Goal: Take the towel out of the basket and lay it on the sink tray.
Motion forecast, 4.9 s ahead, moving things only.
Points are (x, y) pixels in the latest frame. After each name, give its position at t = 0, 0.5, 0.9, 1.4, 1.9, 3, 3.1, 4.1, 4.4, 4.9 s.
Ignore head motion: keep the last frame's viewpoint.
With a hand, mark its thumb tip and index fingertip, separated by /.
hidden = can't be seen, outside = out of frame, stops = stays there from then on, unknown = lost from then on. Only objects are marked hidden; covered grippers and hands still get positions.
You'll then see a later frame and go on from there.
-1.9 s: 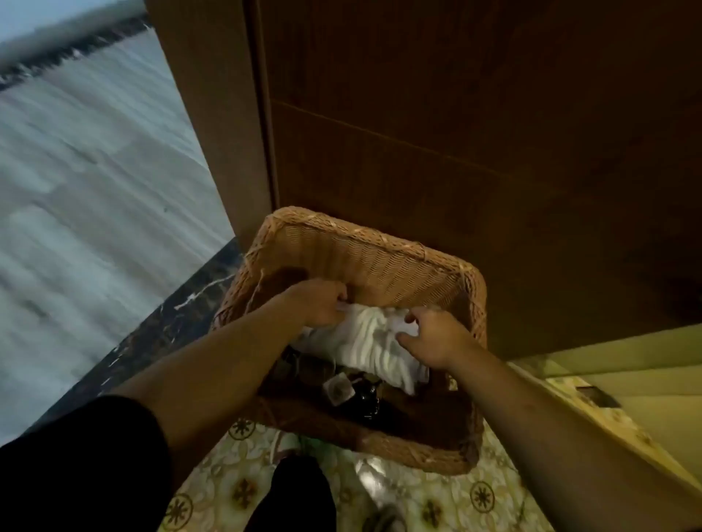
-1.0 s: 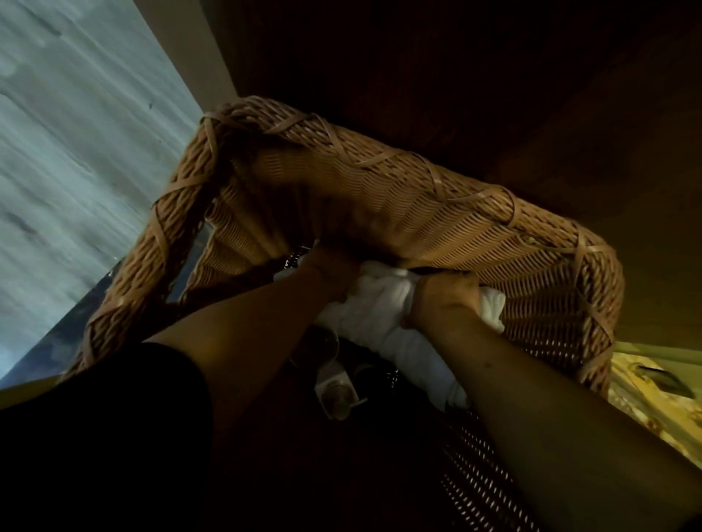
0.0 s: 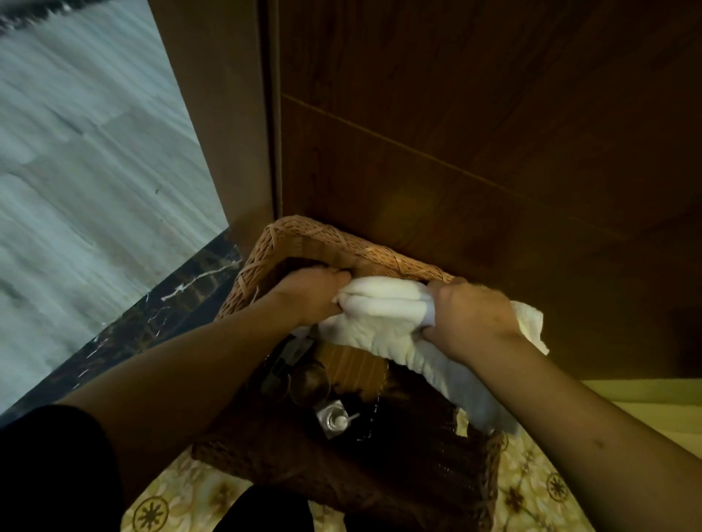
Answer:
white folded towel: (397, 324) (434, 327) (434, 429) hidden hidden hidden hidden hidden hidden hidden
left hand: (331, 319)/(342, 287) (353, 302)/(355, 264) (308, 470)/(282, 411) unknown
right hand: (412, 322)/(429, 287) (469, 328)/(475, 281) (472, 402)/(467, 331) unknown

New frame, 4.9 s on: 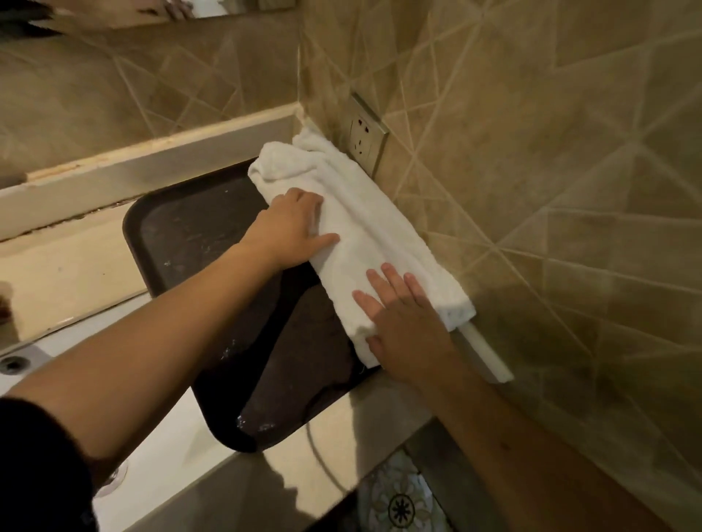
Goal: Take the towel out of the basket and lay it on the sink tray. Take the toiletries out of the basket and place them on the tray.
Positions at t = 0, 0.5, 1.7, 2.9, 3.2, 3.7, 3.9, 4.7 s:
left hand: (340, 236)/(317, 197) (497, 525)/(481, 481) unknown
right hand: (363, 328)/(354, 287) outside unknown

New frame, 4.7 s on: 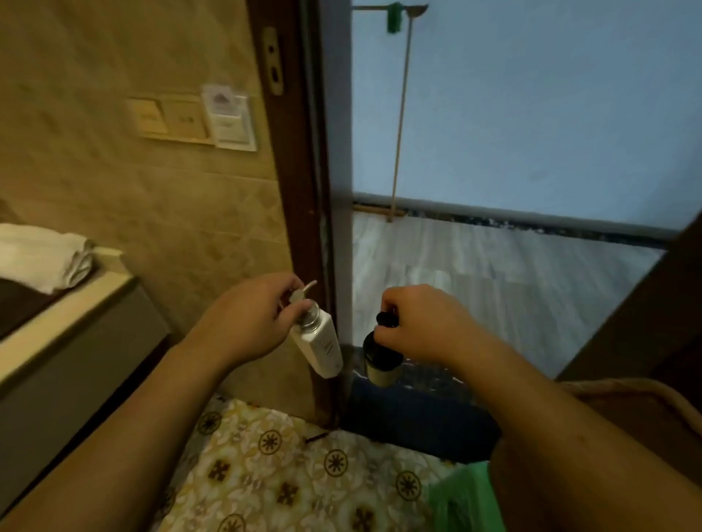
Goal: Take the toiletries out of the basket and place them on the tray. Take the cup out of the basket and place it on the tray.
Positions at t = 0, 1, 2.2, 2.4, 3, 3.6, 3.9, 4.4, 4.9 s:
white pump bottle: (318, 340) outside outside outside outside outside stops
dark pump bottle with white label: (383, 354) outside outside outside outside stops
left hand: (309, 303)/(304, 303) outside outside outside outside outside outside (157, 308)/(165, 298) (399, 415)/(409, 399)
right hand: (371, 329)/(383, 322) outside outside outside outside outside outside (177, 316)/(200, 312) (438, 481)/(453, 493)

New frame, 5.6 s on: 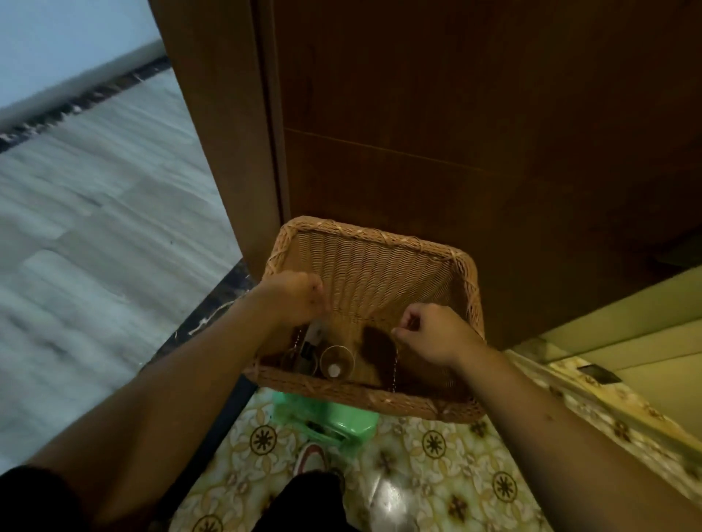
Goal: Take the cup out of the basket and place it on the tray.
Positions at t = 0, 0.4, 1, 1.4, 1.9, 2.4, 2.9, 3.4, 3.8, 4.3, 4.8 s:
clear plastic cup with wrapped toothbrush: (301, 360) (301, 360) (310, 358) (316, 352) (348, 292) (275, 396) hidden hidden hidden hidden hidden
empty clear plastic cup: (337, 363) (337, 363) (337, 363) (348, 356) (389, 290) (336, 321) outside hidden hidden hidden hidden
left hand: (330, 305)/(322, 305) (322, 326)/(312, 321) (313, 351)/(306, 346) (316, 325)/(309, 322) (330, 288)/(320, 286) (221, 391)/(216, 395) unknown
right hand: (393, 330)/(402, 334) (363, 331)/(369, 332) (345, 354)/(346, 347) (357, 345)/(356, 341) (389, 274)/(393, 281) (328, 288)/(341, 297) outside unknown

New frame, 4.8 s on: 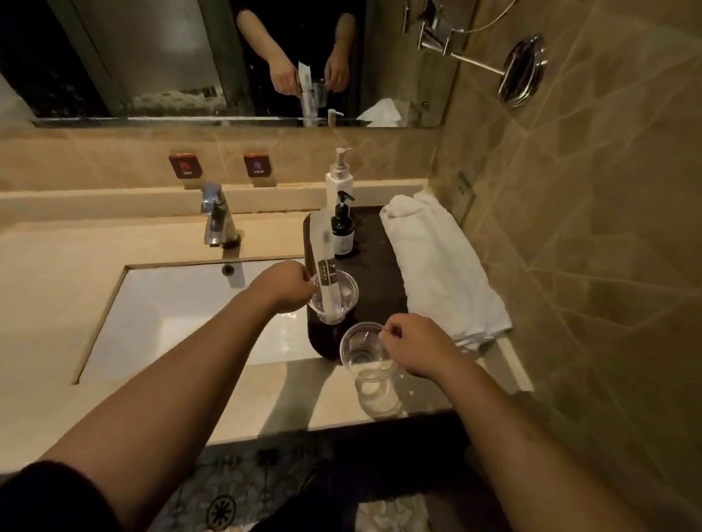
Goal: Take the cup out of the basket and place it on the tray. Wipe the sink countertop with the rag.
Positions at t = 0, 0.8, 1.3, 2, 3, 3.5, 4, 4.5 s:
clear plastic cup with wrapped toothbrush: (332, 295) (339, 252) (343, 249) (343, 265) hidden hidden hidden hidden
empty clear plastic cup: (369, 350) (348, 302) (350, 300) (354, 299) hidden hidden hidden hidden
left hand: (314, 282)/(308, 293) (331, 255)/(324, 265) (329, 256)/(320, 264) (168, 393)/(147, 383) outside outside outside outside
right hand: (383, 333)/(387, 346) (363, 292)/(368, 300) (364, 289)/(370, 295) (256, 320)/(261, 301) outside outside outside outside

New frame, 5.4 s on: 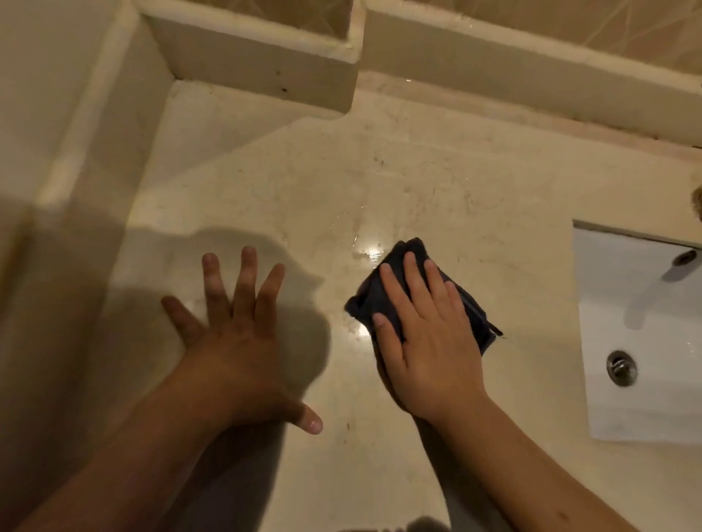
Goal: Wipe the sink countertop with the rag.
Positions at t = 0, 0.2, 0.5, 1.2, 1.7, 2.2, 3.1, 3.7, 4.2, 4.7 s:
dark folded rag: (420, 307) (529, 342) (542, 374) (336, 261) (532, 330) (441, 235) (396, 221) (389, 331) (294, 276) (520, 311)
right hand: (383, 312)/(390, 265) (499, 332)/(509, 291) (515, 369)/(531, 327) (292, 283)/(281, 235) (498, 316)/(513, 279) (397, 220)/(416, 185) (347, 218)/(362, 177) (390, 279)/(380, 246) (274, 266)/(267, 226) (518, 287)/(531, 265)

